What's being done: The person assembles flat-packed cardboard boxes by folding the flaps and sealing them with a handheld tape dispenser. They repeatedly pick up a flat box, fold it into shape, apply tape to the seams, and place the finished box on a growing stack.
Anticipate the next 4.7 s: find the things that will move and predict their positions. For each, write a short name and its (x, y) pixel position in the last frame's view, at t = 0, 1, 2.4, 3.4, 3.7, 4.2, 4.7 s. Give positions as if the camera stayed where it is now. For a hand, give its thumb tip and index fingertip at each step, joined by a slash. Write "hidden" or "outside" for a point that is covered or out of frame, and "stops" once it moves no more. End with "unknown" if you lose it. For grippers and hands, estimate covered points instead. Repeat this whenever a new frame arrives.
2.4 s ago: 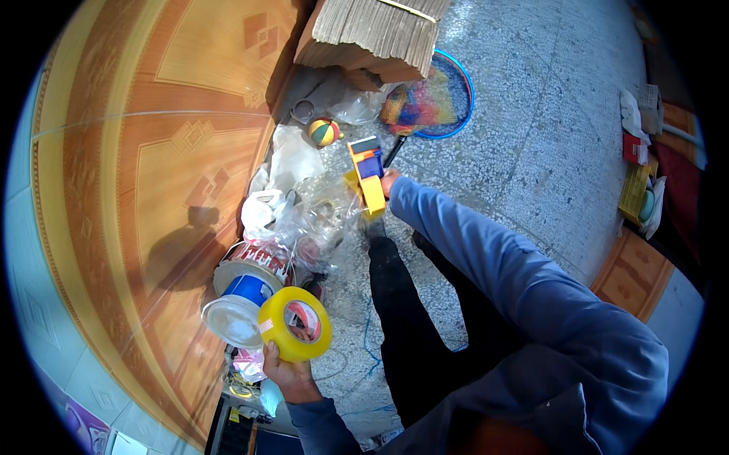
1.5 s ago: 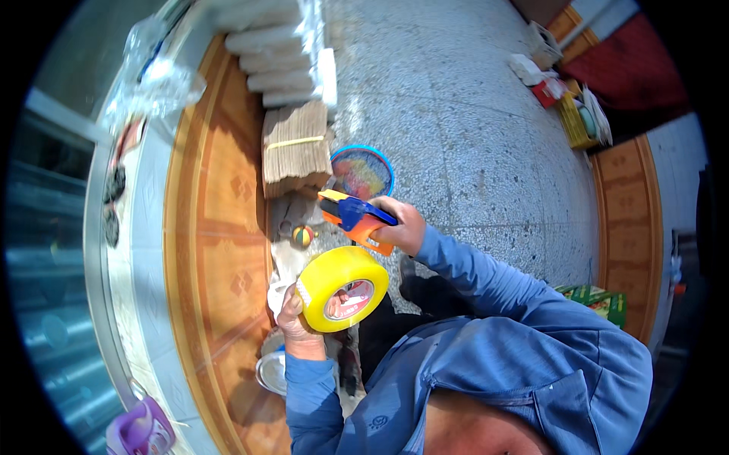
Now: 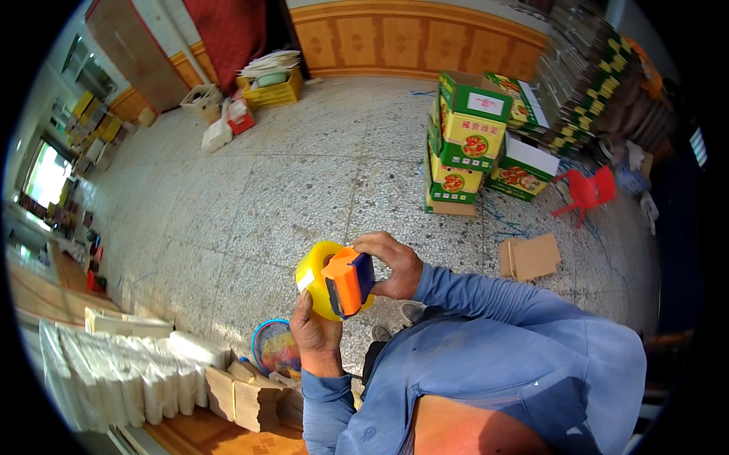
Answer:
yellow tape roll: (319, 279) (455, 209) (588, 149) (586, 108) (583, 97) (577, 88) (580, 88)
orange and blue tape dispenser: (349, 281) (468, 236) (599, 157) (595, 112) (592, 100) (580, 88) (573, 81)
left hand: (306, 292)/(318, 267) (440, 198)/(461, 200) (583, 128)/(584, 134) (580, 95)/(582, 101) (576, 83)/(577, 89) (570, 76)/(570, 79) (577, 82)/(575, 81)
right hand: (364, 292)/(358, 249) (465, 260)/(493, 225) (592, 164)/(594, 154) (592, 118)/(589, 112) (589, 105)/(585, 100) (582, 97)/(574, 88) (584, 93)/(572, 86)

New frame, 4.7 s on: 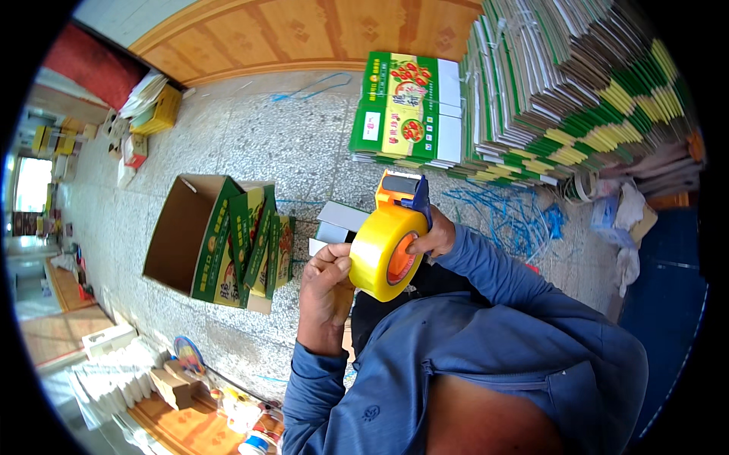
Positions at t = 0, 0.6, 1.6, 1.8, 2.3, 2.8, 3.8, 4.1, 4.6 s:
yellow tape roll: (386, 251) (363, 282) (369, 249) (367, 245) (364, 243) (383, 251) (421, 267) stops
orange and blue tape dispenser: (404, 193) (368, 222) (361, 211) (358, 211) (357, 215) (369, 226) (416, 247) (419, 245) (422, 244)
left hand: (345, 259)/(349, 249) (326, 296)/(326, 293) (349, 267)/(351, 272) (352, 261)/(353, 267) (355, 260)/(355, 257) (374, 269)/(372, 267) (413, 283)/(412, 284) (412, 280)/(412, 281) (415, 279)/(413, 277)
right hand: (413, 255)/(386, 216) (391, 273)/(358, 245) (386, 237)/(360, 226) (380, 234)/(359, 225) (376, 233)/(355, 224) (391, 240)/(367, 234) (428, 252)/(409, 243) (429, 249)/(412, 240) (431, 247)/(415, 238)

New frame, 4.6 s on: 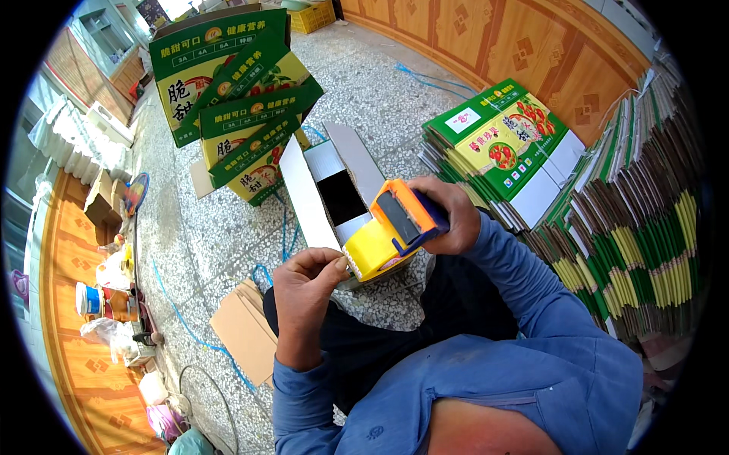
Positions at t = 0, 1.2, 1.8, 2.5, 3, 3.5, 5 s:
yellow tape roll: (377, 248) (391, 264) (388, 270) (388, 268) (382, 268) stops
orange and blue tape dispenser: (409, 216) (414, 204) (408, 211) (406, 209) (411, 225) (408, 244) (411, 237)
left hand: (342, 260)/(343, 258) (351, 273)/(358, 258) (351, 272)/(356, 264) (343, 274)/(354, 266) (339, 281)/(342, 283) (347, 279)/(348, 283) (340, 280)/(343, 280)
right hand: (418, 241)/(405, 189) (420, 263)/(394, 225) (415, 269)/(388, 233) (419, 268)/(387, 232) (418, 262)/(399, 213) stops

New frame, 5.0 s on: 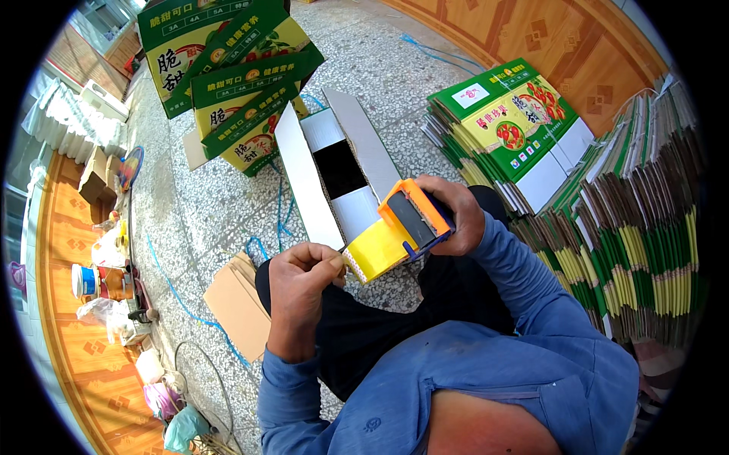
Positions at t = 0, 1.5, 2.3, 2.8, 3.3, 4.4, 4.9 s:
yellow tape roll: (379, 249) (353, 214) (352, 156) (354, 161) (345, 161) (338, 155) hidden
orange and blue tape dispenser: (416, 217) (387, 194) (355, 135) (348, 142) (336, 142) (320, 155) (324, 155)
green carton with white bottom flaps: (338, 169) (338, 169) (339, 174) (341, 172) (340, 172) (323, 173) (344, 178)
left hand: (336, 261)/(339, 261) (326, 213)/(330, 213) (333, 155)/(332, 149) (331, 159)/(333, 153) (322, 158)/(321, 154) (283, 210)/(273, 213) (308, 214)/(308, 217)
right hand: (423, 242)/(410, 187) (411, 200)/(389, 162) (362, 154)/(363, 119) (356, 161)/(358, 127) (349, 160)/(347, 127) (347, 141)/(323, 129) (354, 144)/(329, 133)

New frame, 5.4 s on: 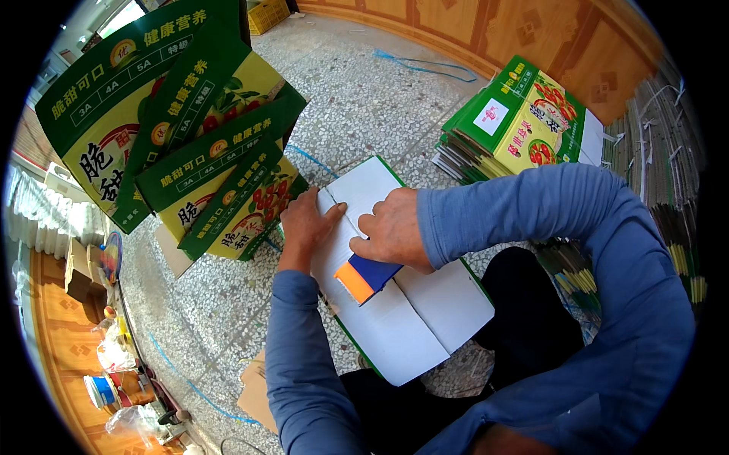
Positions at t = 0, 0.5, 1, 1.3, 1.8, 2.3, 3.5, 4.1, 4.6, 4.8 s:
yellow tape roll: hidden hidden hidden hidden (472, 193) (511, 239) (412, 298) (409, 308) (393, 306) (367, 316)
orange and blue tape dispenser: (364, 275) (374, 277) (462, 211) (502, 187) (448, 196) (509, 194) (408, 271) (401, 281) (363, 294) (338, 306)
green carton with white bottom flaps: (393, 276) (398, 276) (391, 268) (389, 269) (386, 272) (370, 259) (379, 285) stops
left hand: (344, 209)/(314, 190) (348, 217)/(312, 191) (344, 216)/(312, 191) (343, 218)/(311, 193) (336, 217)/(306, 198) (314, 217)/(282, 210) (300, 286)/(328, 294) (362, 284)/(365, 300) (244, 320)/(246, 331) (245, 321)/(248, 330)
right hand: (412, 248)/(373, 239) (417, 248)/(368, 243) (490, 194)/(457, 188) (522, 176)/(496, 169) (443, 234)/(441, 222) (515, 235)/(509, 193) (418, 297)/(407, 246) (417, 299)/(400, 256) (409, 289)/(364, 266) (384, 301)/(337, 278)

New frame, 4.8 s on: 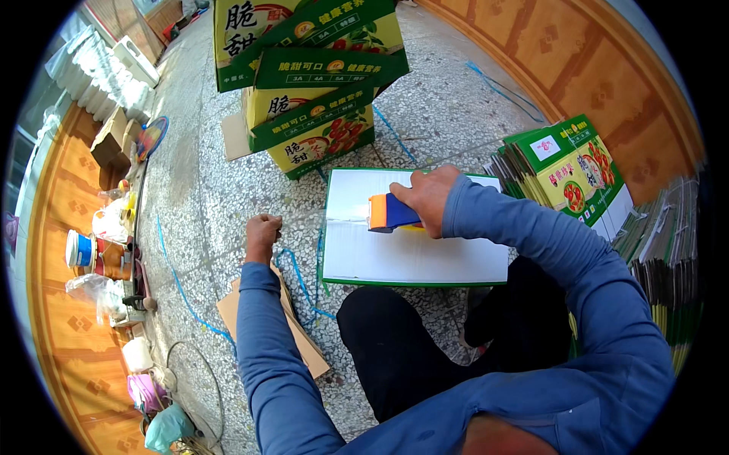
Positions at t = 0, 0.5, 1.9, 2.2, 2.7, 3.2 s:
yellow tape roll: (412, 229) (391, 233) hidden hidden hidden hidden
orange and blue tape dispenser: (393, 212) (374, 221) (522, 229) (531, 233) (500, 242) hidden
left hand: (280, 218)/(278, 226) (326, 231)/(324, 238) (327, 197)/(320, 216) (327, 198)/(319, 216) (324, 199)/(317, 213) (319, 205)/(333, 209)
right hand: (431, 220)/(402, 188) (413, 224)/(391, 198) (545, 237)/(519, 218) (551, 241)/(530, 223) (511, 243)/(507, 237) (472, 235)/(468, 227)

